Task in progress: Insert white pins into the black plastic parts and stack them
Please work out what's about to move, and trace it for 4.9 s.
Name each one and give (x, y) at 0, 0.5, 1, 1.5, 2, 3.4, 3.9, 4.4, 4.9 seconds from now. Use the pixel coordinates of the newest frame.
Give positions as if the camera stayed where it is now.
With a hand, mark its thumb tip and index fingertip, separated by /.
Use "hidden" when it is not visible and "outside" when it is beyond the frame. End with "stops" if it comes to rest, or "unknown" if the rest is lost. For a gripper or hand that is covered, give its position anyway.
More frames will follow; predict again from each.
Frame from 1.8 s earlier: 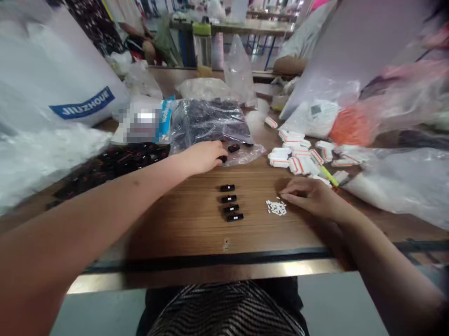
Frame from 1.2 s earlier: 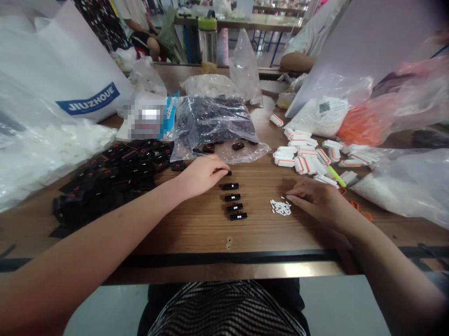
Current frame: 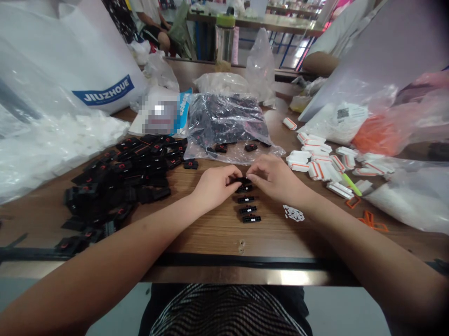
right hand: (248, 176)/(249, 178) (247, 177)/(248, 179) (248, 177)/(243, 179) (271, 179)/(265, 183) (300, 199)/(298, 203) (244, 176)/(245, 179) (247, 177)/(244, 183) (250, 182)/(247, 186) (302, 207)/(299, 210)

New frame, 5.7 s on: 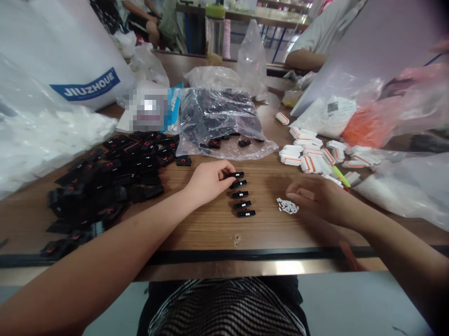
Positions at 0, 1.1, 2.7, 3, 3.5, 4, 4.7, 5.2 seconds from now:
black plastic part: hidden hidden hidden hidden (212, 182) (215, 198) (214, 220) (248, 235)
left hand: (232, 180)/(232, 176) (233, 188)/(234, 185) (239, 148)/(244, 149) (231, 149)/(237, 147) (213, 186)/(220, 182) (204, 208)/(212, 209) (217, 225)/(217, 220) (243, 239)/(249, 232)
right hand: (288, 195)/(290, 199) (241, 183)/(240, 186) (289, 203)/(287, 205) (293, 204)/(292, 206) (302, 198)/(294, 196) (298, 194)/(295, 194) (295, 196)/(295, 199) (263, 238)/(261, 241)

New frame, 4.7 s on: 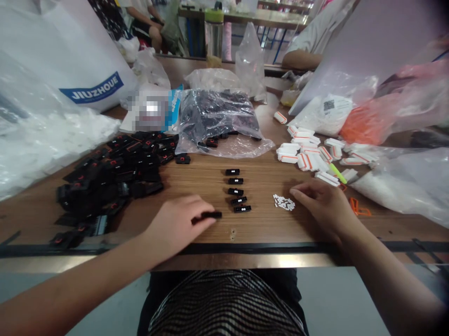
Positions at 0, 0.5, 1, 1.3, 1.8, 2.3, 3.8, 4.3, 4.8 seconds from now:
black plastic part: (212, 215) (244, 229) (242, 228) (242, 229) (242, 230) (245, 229) (242, 228) stops
left hand: (214, 219)/(214, 215) (239, 233)/(245, 226) (240, 232)/(246, 227) (240, 232)/(246, 228) (241, 232)/(248, 230) (242, 232)/(249, 227) (240, 232)/(245, 229) (241, 231)/(245, 226) (237, 229)/(239, 226)
right hand: (292, 193)/(292, 196) (258, 231)/(256, 234) (252, 228)/(250, 232) (253, 232)/(250, 234) (250, 233)/(251, 237) (256, 236)/(251, 236) (252, 228)/(254, 234) (251, 233)/(249, 234) (340, 192)/(337, 191)

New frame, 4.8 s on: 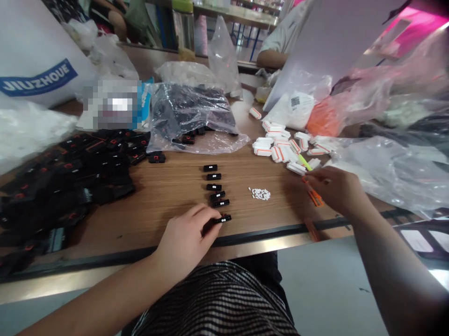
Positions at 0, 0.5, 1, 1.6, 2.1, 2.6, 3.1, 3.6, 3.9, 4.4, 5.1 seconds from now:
black plastic part: (222, 218) (222, 218) (221, 218) (221, 218) (221, 218) (221, 219) (221, 219) (221, 219) (221, 219) (198, 225) (219, 223)
green-handled pick tool: (304, 163) (307, 156) (268, 180) (264, 194) (253, 200) (251, 202) (252, 202) (252, 200) (247, 214) (265, 191) (254, 193)
left hand: (216, 223)/(219, 221) (216, 223)/(219, 220) (216, 224)/(218, 221) (216, 224)/(219, 221) (216, 224)/(219, 221) (216, 224)/(220, 221) (216, 224)/(220, 221) (217, 224)/(220, 220) (217, 224)/(221, 219) (195, 230)/(197, 227) (215, 207)/(217, 200)
right hand: (306, 179)/(304, 179) (309, 160)/(310, 161) (266, 182)/(265, 182) (269, 181)/(259, 198) (257, 189)/(248, 205) (251, 194)/(246, 209) (243, 198)/(240, 218) (243, 197)/(238, 213) (235, 212)/(236, 227) (257, 186)/(249, 196) (245, 188)/(238, 199)

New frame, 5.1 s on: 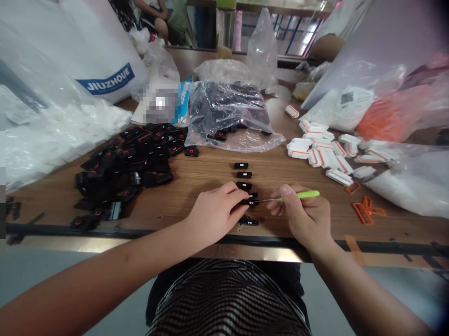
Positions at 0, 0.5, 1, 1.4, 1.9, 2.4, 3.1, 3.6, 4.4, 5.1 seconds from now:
green-handled pick tool: (297, 196) (301, 197) (300, 198) (294, 200) (302, 200) (301, 199) (298, 181) (294, 183) stops
left hand: (245, 205)/(247, 198) (247, 206)/(247, 203) (247, 207)/(247, 204) (247, 207)/(247, 204) (247, 207)/(247, 205) (247, 207)/(247, 204) (245, 203)/(244, 199) (247, 196)/(250, 193) stops
right hand: (282, 190)/(271, 201) (281, 191)/(271, 202) (282, 193)/(272, 205) (276, 195)/(268, 207) (284, 193)/(273, 203) (283, 193)/(274, 203) (281, 173)/(272, 189) (278, 175)/(269, 189) (279, 178)/(271, 191) (276, 178)/(268, 191)

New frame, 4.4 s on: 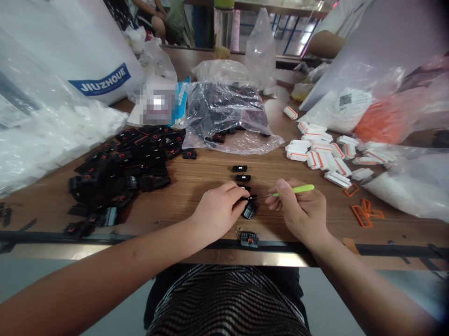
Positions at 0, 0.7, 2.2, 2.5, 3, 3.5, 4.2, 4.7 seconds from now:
green-handled pick tool: (294, 190) (292, 189) (287, 179) (288, 180) (286, 180) stops
left hand: (244, 201)/(249, 198) (245, 200)/(250, 198) (240, 193)/(244, 190) stops
right hand: (278, 182)/(269, 196) (275, 183)/(267, 196) (272, 171)/(264, 184) (272, 172)/(264, 185) (270, 174)/(263, 186) stops

